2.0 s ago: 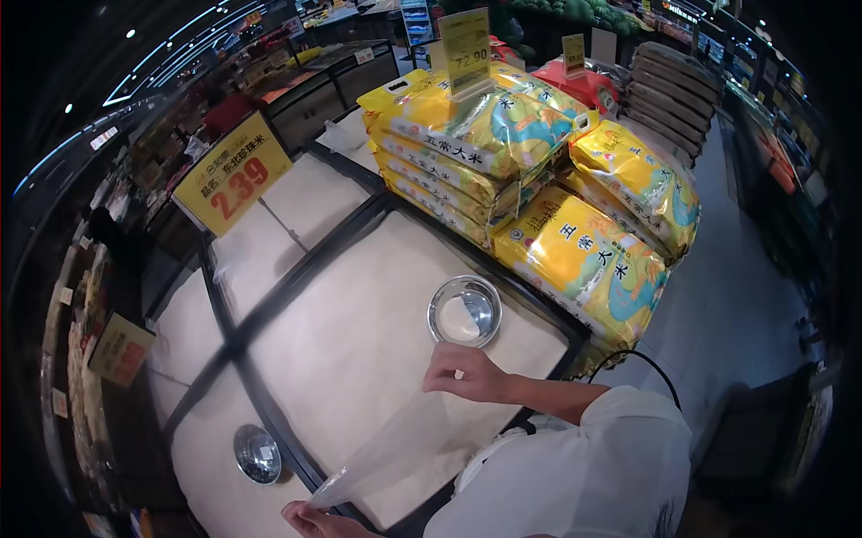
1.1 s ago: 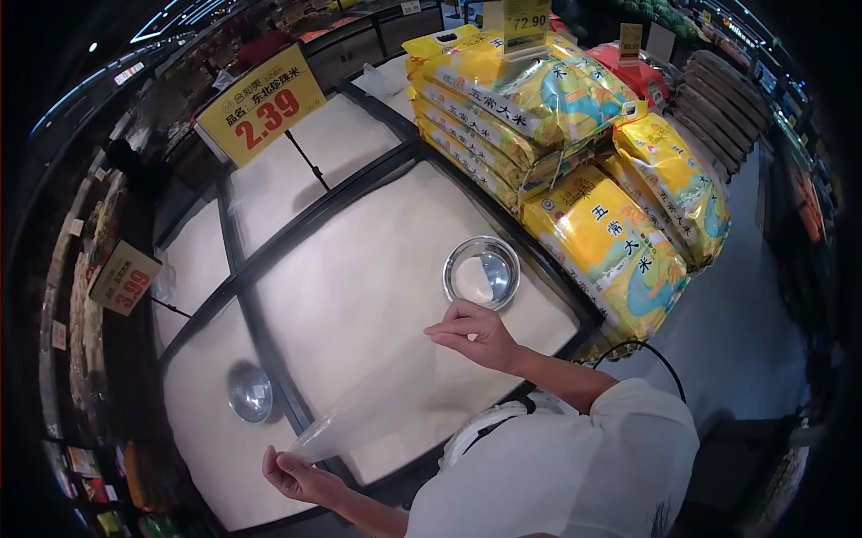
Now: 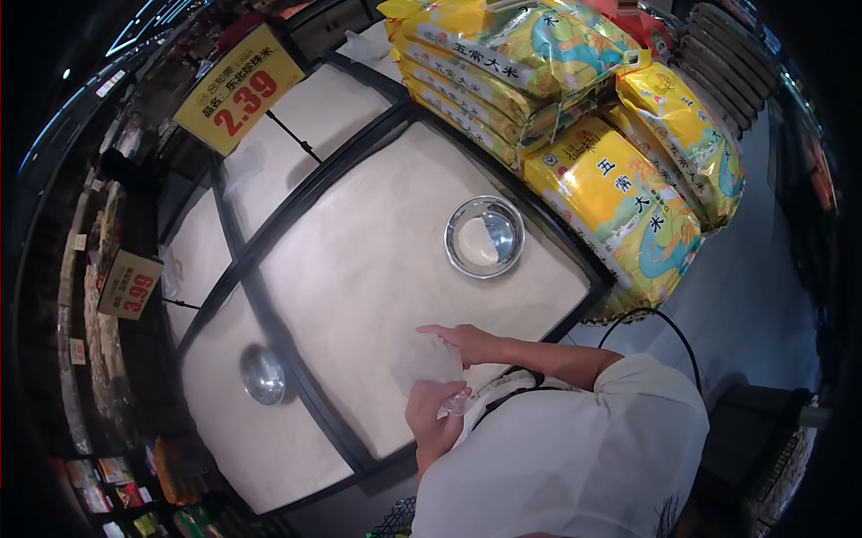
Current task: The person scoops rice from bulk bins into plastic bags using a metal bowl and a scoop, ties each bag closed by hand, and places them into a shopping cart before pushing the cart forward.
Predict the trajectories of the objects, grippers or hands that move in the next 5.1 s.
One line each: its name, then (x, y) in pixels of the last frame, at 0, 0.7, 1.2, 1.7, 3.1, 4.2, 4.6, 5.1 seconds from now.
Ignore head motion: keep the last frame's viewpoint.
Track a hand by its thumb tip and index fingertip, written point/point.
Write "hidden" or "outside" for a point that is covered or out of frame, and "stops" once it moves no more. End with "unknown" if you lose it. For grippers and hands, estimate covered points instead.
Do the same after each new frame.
clear plastic bag: (430, 367) (433, 348) (490, 192) (500, 206) (517, 224) (504, 226) (506, 214) (440, 206)
steel bowl: (483, 237) (483, 237) (483, 237) (483, 237) (452, 235) (447, 215) stops
left hand: (463, 391)/(456, 387) (499, 377)/(501, 367) (498, 368)/(492, 347) (503, 365)/(498, 345) (502, 410)/(489, 396) (498, 388)/(487, 374) stops
right hand: (440, 361)/(420, 327) (442, 358)/(422, 319) (513, 216)/(501, 185) (525, 237)/(521, 224) (495, 235)/(490, 222) (510, 247)/(504, 210) (518, 218)/(518, 212) (463, 194)/(453, 188)

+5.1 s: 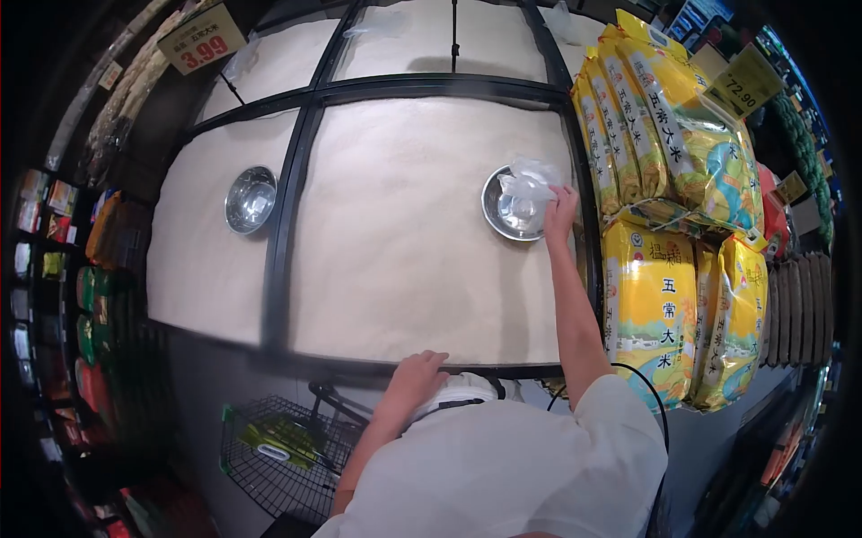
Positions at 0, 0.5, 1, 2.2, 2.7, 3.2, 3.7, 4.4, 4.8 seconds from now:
clear plastic rice bag: hidden (347, 484) (347, 484) (356, 480) (352, 481) (353, 480) (335, 498) (210, 423) (272, 313)
left hand: (445, 375)/(445, 357) (432, 391)/(426, 374) (343, 454)/(334, 447) (365, 482)/(359, 494) (354, 479)/(360, 482) (354, 490)/(357, 485) (335, 520)/(337, 519) (204, 465)/(198, 463) (200, 365)/(208, 346)
right hand: (554, 200)/(551, 188) (520, 216)/(541, 199) (402, 333)/(396, 309) (355, 384)/(334, 368) (355, 385)/(334, 369) (356, 386)/(335, 368) (357, 387)/(338, 367) (330, 390)/(318, 360) (289, 291)/(265, 302)

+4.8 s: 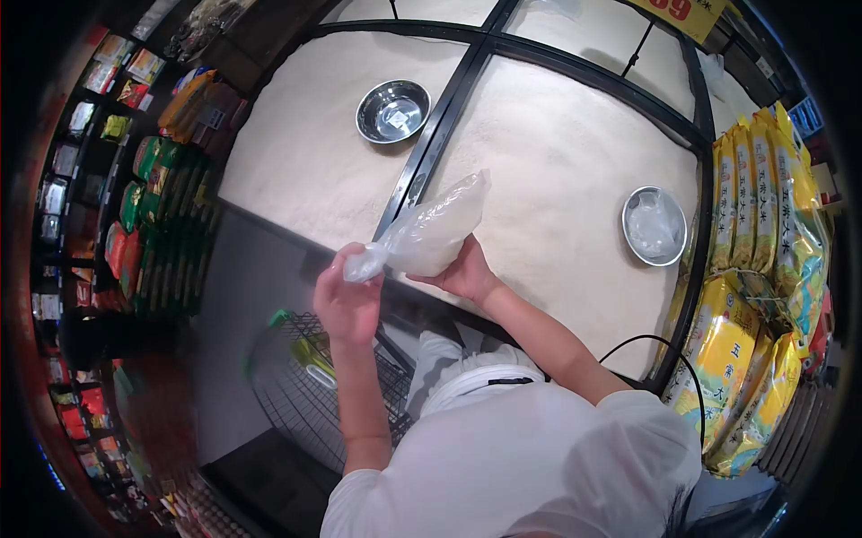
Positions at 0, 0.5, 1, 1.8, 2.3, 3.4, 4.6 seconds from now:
clear plastic rice bag: (431, 234) (345, 192) (322, 177) (327, 186) (331, 187) (321, 189) (281, 156)
left hand: (334, 267)/(354, 246) (298, 209)/(303, 193) (295, 182)/(298, 174) (289, 171)/(301, 171) (304, 177)/(320, 179) (313, 187)/(326, 177) (281, 145)/(304, 138)
right hand: (459, 218)/(420, 219) (406, 181)/(373, 180) (372, 174)/(353, 178) (368, 194)/(362, 190) (364, 190)/(357, 185) (346, 177)/(338, 184) (275, 152)/(269, 146)

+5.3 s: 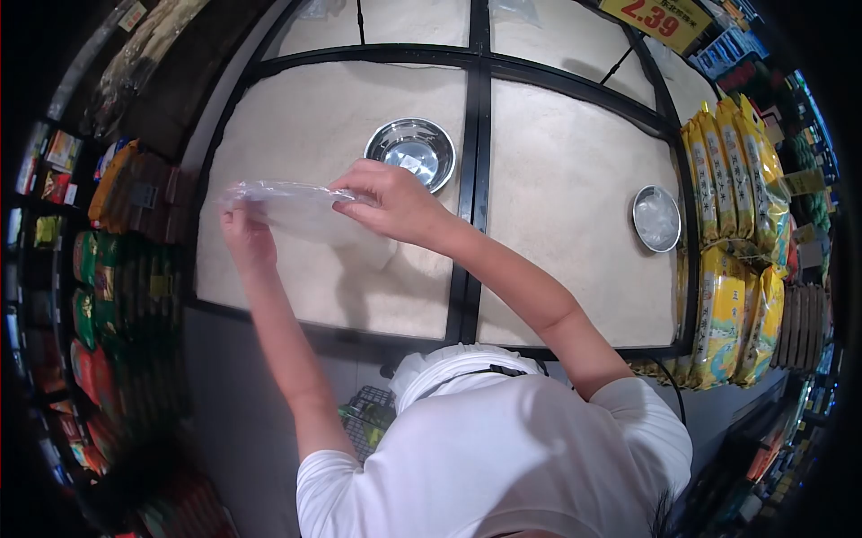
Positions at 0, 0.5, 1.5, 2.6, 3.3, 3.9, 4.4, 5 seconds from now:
clear plastic rice bag: (304, 215) (300, 208) (282, 211) (316, 185) (312, 214) (288, 235) (300, 236) (309, 258)
left hand: (239, 197)/(237, 185) (204, 192)/(207, 177) (169, 203)/(174, 182) (327, 197)/(308, 158) (306, 215)/(308, 194) (242, 221)/(235, 205) (254, 220)/(235, 219) (365, 275)/(330, 259)
right hand: (342, 209)/(334, 192) (365, 203)/(357, 169) (374, 191)/(370, 181) (353, 198)/(343, 194) (346, 256)/(348, 209) (379, 266)/(381, 262) (385, 287)/(387, 274) (461, 308)/(453, 303)

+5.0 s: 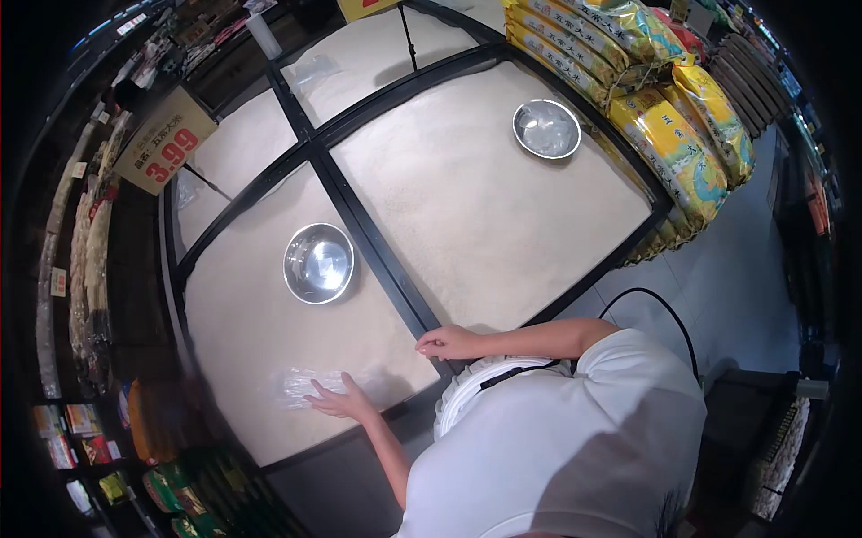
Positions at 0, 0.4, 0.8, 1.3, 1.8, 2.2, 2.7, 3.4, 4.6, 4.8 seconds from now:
clear plastic bag: (547, 129) (547, 129) (547, 129) (547, 129) (544, 128) (545, 139) (559, 166) (503, 164) (491, 202) (493, 201)
steel bowl: (547, 129) (547, 129) (547, 129) (547, 129) (545, 129) (548, 143) (547, 197) (544, 176) (585, 161) (574, 156)
left hand: (343, 375)/(311, 382) (395, 369)/(359, 374) (473, 315)/(442, 309) (526, 294)/(510, 281) (538, 278)/(527, 264) (568, 206)/(555, 192) (540, 168)/(537, 168) (498, 191)/(474, 171) (536, 211)/(523, 187) (537, 198)/(520, 169)
right hand: (421, 350)/(416, 349) (460, 319)/(456, 321) (537, 238)/(529, 240) (570, 167)/(566, 172) (556, 149)/(553, 153) (572, 170)/(567, 178) (574, 213)/(571, 222) (575, 193)/(573, 182) (611, 185)/(605, 192) (601, 182)/(594, 189)

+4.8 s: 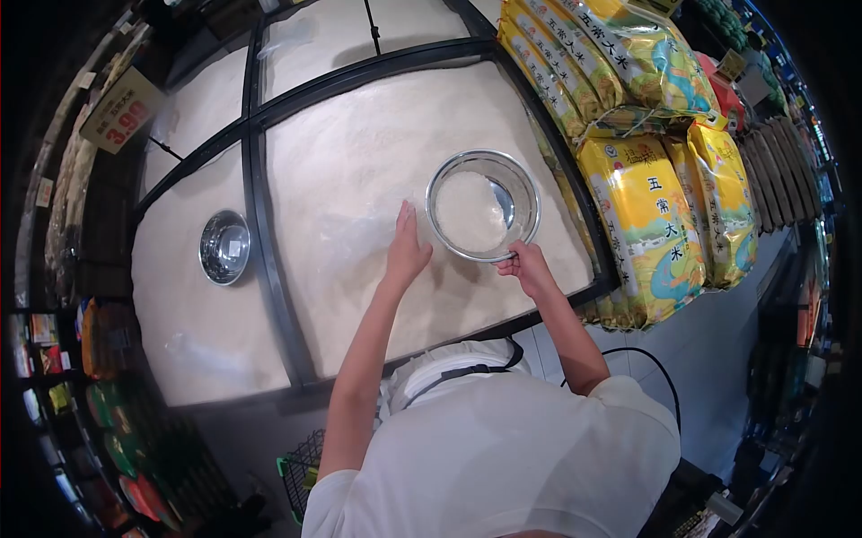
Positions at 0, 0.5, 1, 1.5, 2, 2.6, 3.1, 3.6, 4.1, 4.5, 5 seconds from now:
clear plastic bag: (361, 239) (374, 246) (372, 265) (382, 272) (368, 251) (374, 289) (364, 279) (342, 221) (357, 244) (353, 255) (376, 208)
steel bowl: (482, 206) (463, 214) (447, 220) (462, 219) (443, 230) (456, 225) (443, 215) (438, 231) (456, 207) (425, 244) (454, 211)
left hand: (422, 243)/(411, 206) (443, 269)/(454, 227) (439, 255)/(432, 207) (441, 257)/(428, 214) (449, 242)/(441, 194) (426, 255)/(429, 227) (412, 238)/(404, 199) (451, 251)/(452, 207) (448, 245)/(422, 223) (442, 217)/(437, 206) (457, 271)/(443, 245)
right hand: (511, 245)/(501, 249) (494, 247)/(485, 253) (482, 249)/(475, 255) (494, 252)/(484, 258) (481, 259)/(472, 266) (489, 259)/(480, 265) (476, 250)/(466, 258) (474, 265)/(463, 269) (488, 247)/(476, 253) (466, 269)/(458, 276) (486, 249)/(474, 253)

